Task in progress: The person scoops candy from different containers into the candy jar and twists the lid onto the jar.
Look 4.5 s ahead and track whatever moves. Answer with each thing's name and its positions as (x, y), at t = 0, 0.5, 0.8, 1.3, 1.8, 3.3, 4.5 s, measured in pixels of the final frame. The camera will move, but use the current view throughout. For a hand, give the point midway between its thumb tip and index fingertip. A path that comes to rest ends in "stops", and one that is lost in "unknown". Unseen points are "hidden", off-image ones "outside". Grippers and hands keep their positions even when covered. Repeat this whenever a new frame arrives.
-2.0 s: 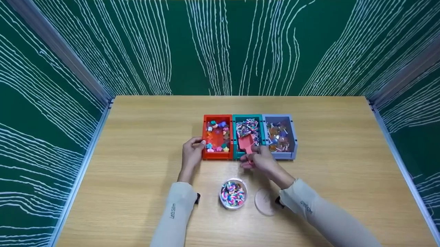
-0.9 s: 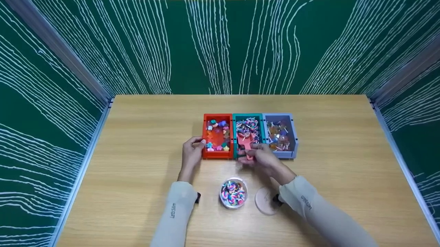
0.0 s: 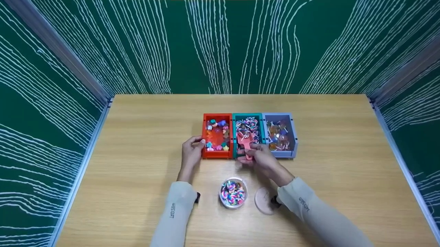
scoopful of colorful swirl lollipop candies: hidden hidden (245, 136) (245, 135) (244, 133) (243, 128) (244, 126)
right hand: (254, 148) (255, 151) (255, 150) (255, 150) (254, 149) (252, 142) (251, 137)

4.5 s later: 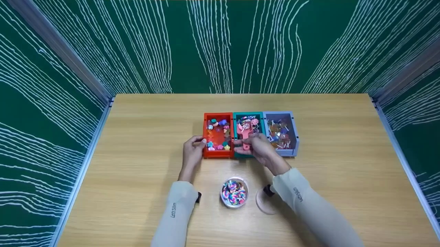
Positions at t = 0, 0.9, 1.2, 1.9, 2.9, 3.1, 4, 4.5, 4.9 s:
pink plastic scoop: (245, 132) (249, 134) (251, 136) (254, 136) (255, 140) (257, 141) (264, 156) (263, 165) (261, 172)
scoopful of colorful swirl lollipop candies: (245, 126) (247, 125) (249, 125) (252, 127) (253, 135) (255, 137) (261, 152) (259, 162) (257, 168)
left hand: (214, 137) (214, 138) (214, 138) (214, 137) (214, 138) (214, 138) (213, 137) (210, 141) (221, 157)
right hand: (252, 137) (257, 142) (258, 145) (261, 147) (263, 151) (265, 153) (276, 171) (277, 180) (275, 186)

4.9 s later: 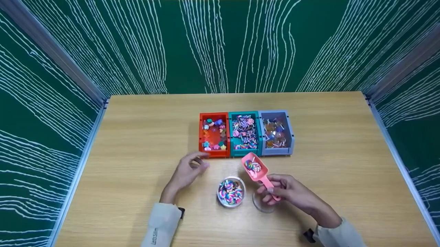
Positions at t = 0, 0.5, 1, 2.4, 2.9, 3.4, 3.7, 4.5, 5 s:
pink plastic scoop: (257, 171) (253, 180) (250, 187) (247, 192) (249, 192) (256, 181) (265, 170) (283, 157) (286, 155)
scoopful of colorful swirl lollipop candies: (253, 167) (249, 176) (245, 183) (234, 188) (231, 189) hidden hidden hidden hidden
left hand: (218, 157) (239, 186) (242, 189) (241, 190) (241, 190) (241, 191) (240, 190) (219, 158) (207, 140)
right hand: (271, 184) (269, 193) (268, 201) (268, 205) (271, 205) (279, 193) (284, 183) (296, 169) (298, 166)

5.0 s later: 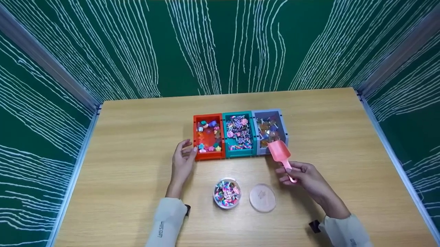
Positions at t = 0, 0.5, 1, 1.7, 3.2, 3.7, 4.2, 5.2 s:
pink plastic scoop: (280, 154) (278, 152) (278, 149) (276, 144) (273, 142) stops
right hand: (293, 164) (290, 161) (288, 156) (288, 146) (283, 143) (284, 141) (281, 140) (281, 146)

